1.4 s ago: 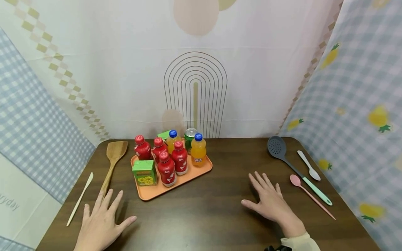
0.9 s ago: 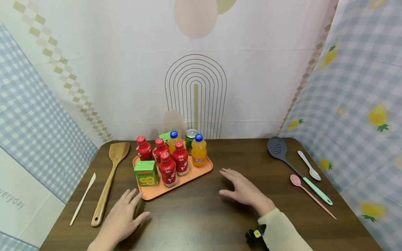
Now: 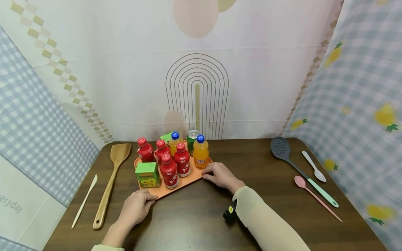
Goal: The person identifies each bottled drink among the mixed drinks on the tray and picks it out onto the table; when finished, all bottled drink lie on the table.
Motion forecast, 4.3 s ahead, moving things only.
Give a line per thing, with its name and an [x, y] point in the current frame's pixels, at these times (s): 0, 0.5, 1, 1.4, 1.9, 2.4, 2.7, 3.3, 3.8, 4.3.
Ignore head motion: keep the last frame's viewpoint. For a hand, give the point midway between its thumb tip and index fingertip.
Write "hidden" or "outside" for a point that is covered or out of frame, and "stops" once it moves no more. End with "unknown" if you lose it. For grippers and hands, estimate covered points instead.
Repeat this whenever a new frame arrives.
orange tray: [175, 172] [174, 170] [187, 170] [207, 168] [231, 168] [240, 168] stops
red bottled drink: [169, 172] [169, 172] [180, 171] [199, 170] [224, 171] [233, 170] stops
red bottled drink: [182, 161] [182, 160] [194, 162] [214, 162] [240, 165] [249, 165] stops
orange soda bottle with blue cap: [201, 152] [201, 152] [214, 155] [234, 159] [261, 164] [271, 164] stops
left hand: [158, 199] [158, 199] [167, 197] [184, 193] [206, 191] [215, 189] stops
right hand: [203, 175] [203, 177] [214, 180] [231, 184] [254, 189] [263, 190] stops

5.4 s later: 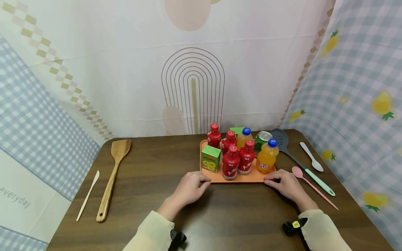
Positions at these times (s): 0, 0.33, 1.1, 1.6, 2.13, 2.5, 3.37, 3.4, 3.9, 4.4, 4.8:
red bottled drink: [231, 163] [231, 163] [232, 162] [232, 163] [226, 166] [210, 174] [163, 168] [161, 167] [150, 159] stops
left hand: [212, 182] [211, 184] [237, 148] [238, 150] [232, 156] [214, 161] [163, 154] [162, 153] [150, 145] stops

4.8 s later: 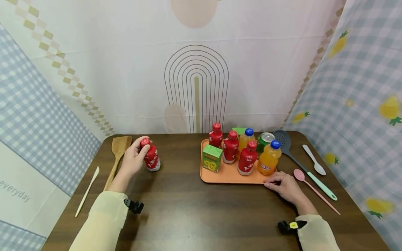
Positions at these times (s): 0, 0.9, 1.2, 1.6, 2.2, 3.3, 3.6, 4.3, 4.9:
left hand: [152, 142] [151, 143] [151, 142] [151, 141] [195, 134] [260, 143] [258, 142] [256, 147] [251, 151]

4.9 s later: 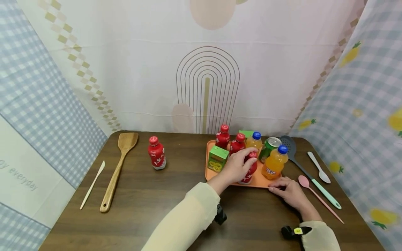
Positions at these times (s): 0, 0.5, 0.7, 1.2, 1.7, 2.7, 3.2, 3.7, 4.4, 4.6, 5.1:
red bottled drink: [249, 167] [249, 168] [248, 169] [241, 166] [227, 167] [186, 164] [179, 159] [177, 156] stops
left hand: [259, 154] [258, 155] [257, 155] [249, 151] [235, 153] [190, 149] [184, 144] [181, 141] stops

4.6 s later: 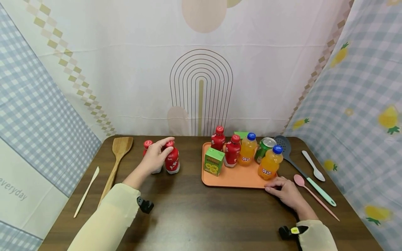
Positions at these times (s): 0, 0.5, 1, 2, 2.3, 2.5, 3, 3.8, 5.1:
orange soda bottle with blue cap: [271, 163] [271, 163] [271, 163] [271, 163] [271, 163] [271, 163] [271, 163] [271, 165] [263, 170]
left hand: [175, 143] [175, 143] [176, 143] [203, 143] [227, 148] [242, 149] [274, 151] [285, 152] [275, 156]

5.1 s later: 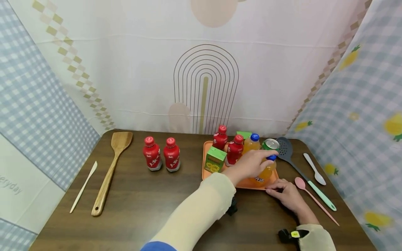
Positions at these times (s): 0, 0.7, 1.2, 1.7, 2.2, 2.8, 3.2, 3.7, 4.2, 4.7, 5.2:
orange soda bottle with blue cap: [265, 172] [255, 171] [249, 170] [247, 170] [246, 170] [208, 187] [178, 179] [155, 174] [149, 172] stops
left hand: [278, 158] [266, 158] [259, 156] [257, 156] [255, 157] [214, 167] [180, 162] [155, 156] [149, 155] stops

